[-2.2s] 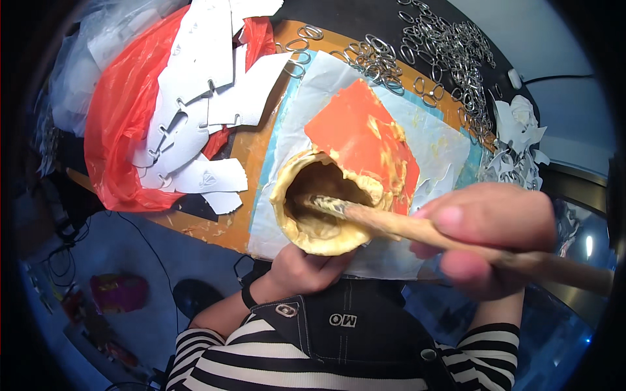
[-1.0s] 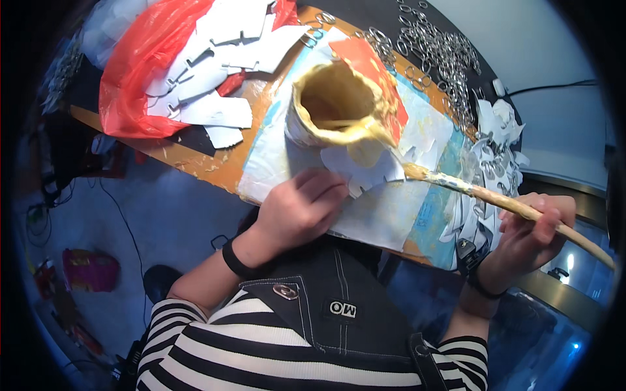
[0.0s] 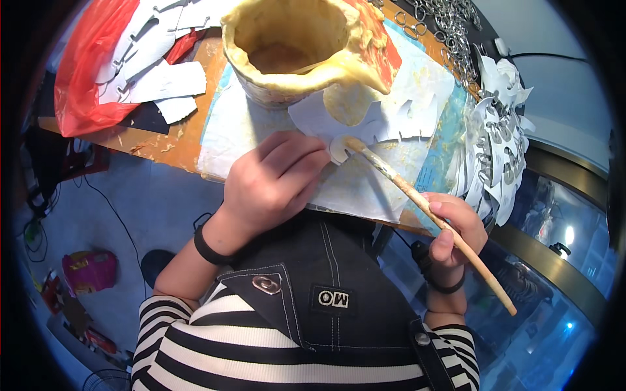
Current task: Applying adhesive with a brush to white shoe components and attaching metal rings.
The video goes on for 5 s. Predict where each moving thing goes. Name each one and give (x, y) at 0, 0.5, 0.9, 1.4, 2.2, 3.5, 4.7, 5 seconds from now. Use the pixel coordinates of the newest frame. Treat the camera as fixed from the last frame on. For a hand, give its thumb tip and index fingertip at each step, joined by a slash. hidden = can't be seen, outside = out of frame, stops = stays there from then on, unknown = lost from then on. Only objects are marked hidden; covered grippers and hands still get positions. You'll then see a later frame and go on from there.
wooden glue brush: (432, 213) (454, 209) (440, 217) (457, 205) (438, 217) (432, 210) (437, 214) (443, 217)
right hand: (441, 226)/(434, 203) (478, 231)/(466, 204) (448, 224)/(438, 203) (469, 219)/(459, 193) (446, 229)/(440, 203) (445, 226)/(435, 200) (442, 222)/(438, 200) (444, 226)/(443, 204)

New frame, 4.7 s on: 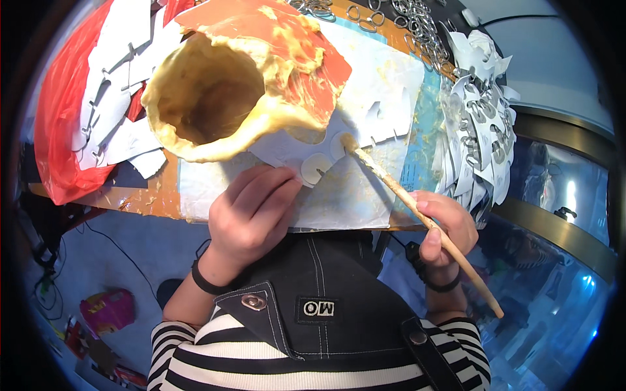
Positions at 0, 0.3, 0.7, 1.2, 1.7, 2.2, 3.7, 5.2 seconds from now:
wooden glue brush: (423, 216) (429, 219) (475, 232) (402, 139) (388, 94) (494, 49) (431, 205) (480, 193)
white notched shoe piece: (335, 140) (335, 141) (332, 137) (350, 146) (331, 154) (344, 137) (334, 138) hidden
right hand: (428, 224)/(422, 201) (431, 228)/(428, 204) (494, 247)/(478, 223) (555, 323)/(455, 107) (305, 90)/(315, 88) unknown

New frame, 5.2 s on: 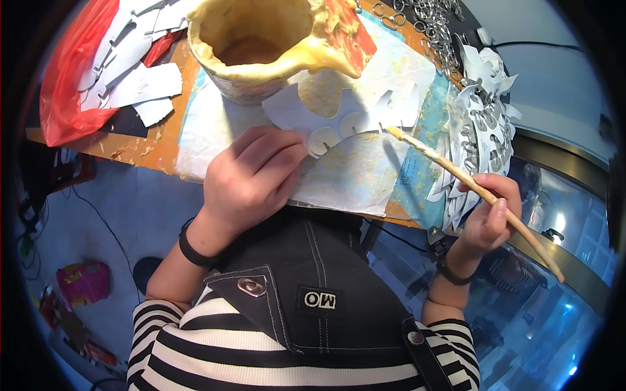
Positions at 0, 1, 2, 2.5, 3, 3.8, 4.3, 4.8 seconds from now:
wooden glue brush: (479, 190) (458, 198) (450, 190) (447, 197) (470, 202) (510, 170) (472, 174) (492, 176)
right hand: (501, 204)/(480, 178) (458, 197)/(444, 176) (452, 203)/(450, 172) (451, 212)/(446, 178) (475, 223)/(467, 184) (528, 189)/(502, 158) (477, 192)/(463, 158) (495, 196)/(475, 161)

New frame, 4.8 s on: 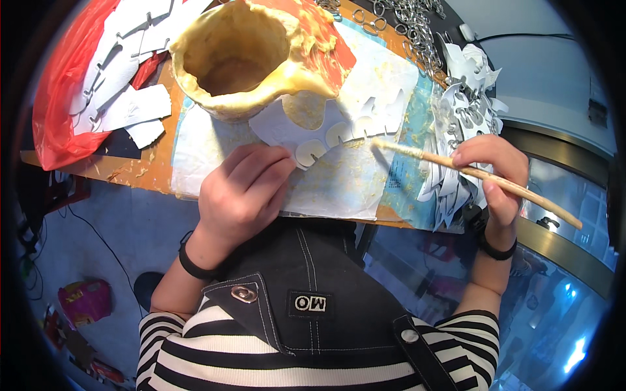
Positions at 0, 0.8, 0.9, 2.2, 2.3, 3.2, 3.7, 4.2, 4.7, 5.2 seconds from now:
wooden glue brush: (479, 173) (557, 145) (541, 143) (495, 132) (492, 138) (452, 191) (462, 181) (474, 171) (486, 184) (464, 183)

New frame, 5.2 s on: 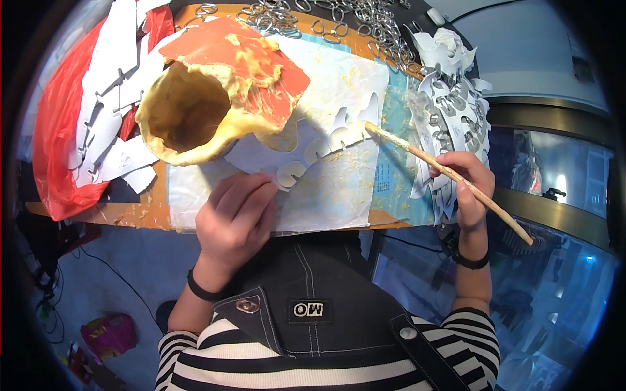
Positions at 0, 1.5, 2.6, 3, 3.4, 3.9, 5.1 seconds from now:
wooden glue brush: (452, 175) (457, 164) (463, 157) (462, 183) (455, 198) (413, 188) (374, 169)
white notched shoe piece: (311, 144) (311, 146) (310, 146) (311, 140) (315, 142) (446, 204) (377, 220)
left hand: (262, 195)/(270, 187) (262, 197)/(272, 185) (262, 192)/(270, 187) (262, 186)/(267, 176) (268, 184)/(277, 180) (396, 238)/(414, 245) (307, 219)/(300, 179)
right hand: (458, 184)/(441, 160) (465, 167)/(438, 152) (465, 152)/(440, 141) (493, 180)/(464, 161) (467, 222)/(452, 195) (408, 203)/(418, 182) (444, 229)/(421, 230)

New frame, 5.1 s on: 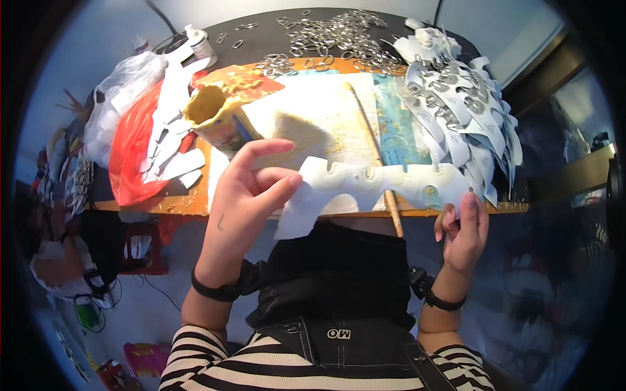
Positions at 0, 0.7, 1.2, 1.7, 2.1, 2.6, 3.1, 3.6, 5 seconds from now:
white notched shoe piece: (377, 185) (363, 220) (351, 232) (333, 209) (358, 262) (382, 247) (325, 159) (308, 178) (314, 215)
oval metal ring: hidden hidden hidden hidden hidden hidden (381, 68) (353, 165) (332, 188)
left hand: (296, 177)/(294, 153) (272, 227)/(256, 216) (273, 247)/(255, 229) (272, 216)/(260, 212) (305, 287)/(313, 266) (323, 260)/(334, 240) (312, 157)/(310, 137) (296, 165)/(294, 146) (312, 214)/(291, 210)
right hand: (472, 194)/(449, 207) (446, 218)/(441, 214) (417, 221)/(419, 218) (431, 152)/(429, 141) (379, 79)/(379, 72) (384, 77)/(381, 68) (381, 73)/(384, 65) (359, 152)/(354, 138) (336, 207)/(341, 186)

